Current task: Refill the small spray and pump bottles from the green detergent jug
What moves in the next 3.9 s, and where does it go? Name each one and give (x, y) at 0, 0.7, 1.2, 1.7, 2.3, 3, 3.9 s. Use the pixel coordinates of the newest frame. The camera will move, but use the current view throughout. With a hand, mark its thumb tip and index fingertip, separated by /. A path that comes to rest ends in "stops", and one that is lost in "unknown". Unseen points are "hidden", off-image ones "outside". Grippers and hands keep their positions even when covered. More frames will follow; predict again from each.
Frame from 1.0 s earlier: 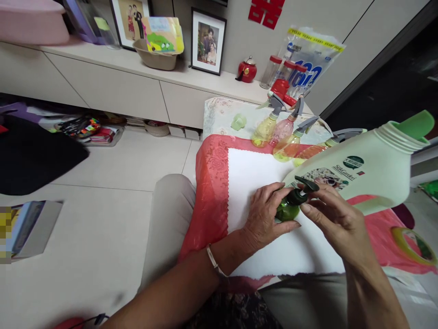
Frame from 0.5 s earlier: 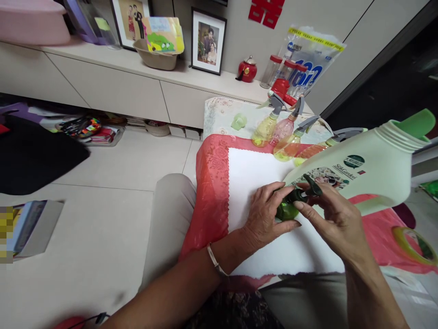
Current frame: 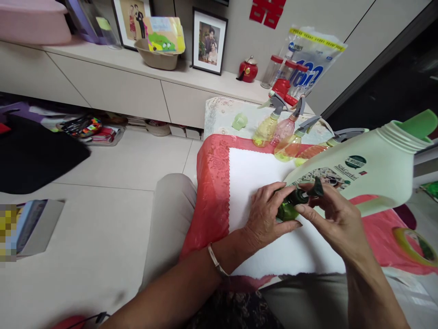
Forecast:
left hand: (303, 225)/(295, 188) (302, 226)/(295, 188) (302, 225)/(295, 188) (303, 226)/(295, 188) (302, 226)/(294, 188) (301, 225)/(292, 187) (280, 227)/(274, 183)
right hand: (297, 204)/(300, 190) (299, 206)/(299, 190) (299, 205)/(297, 193) (298, 205)/(296, 185) (299, 204)/(297, 188) (297, 202)/(295, 190) (278, 223)/(294, 182)

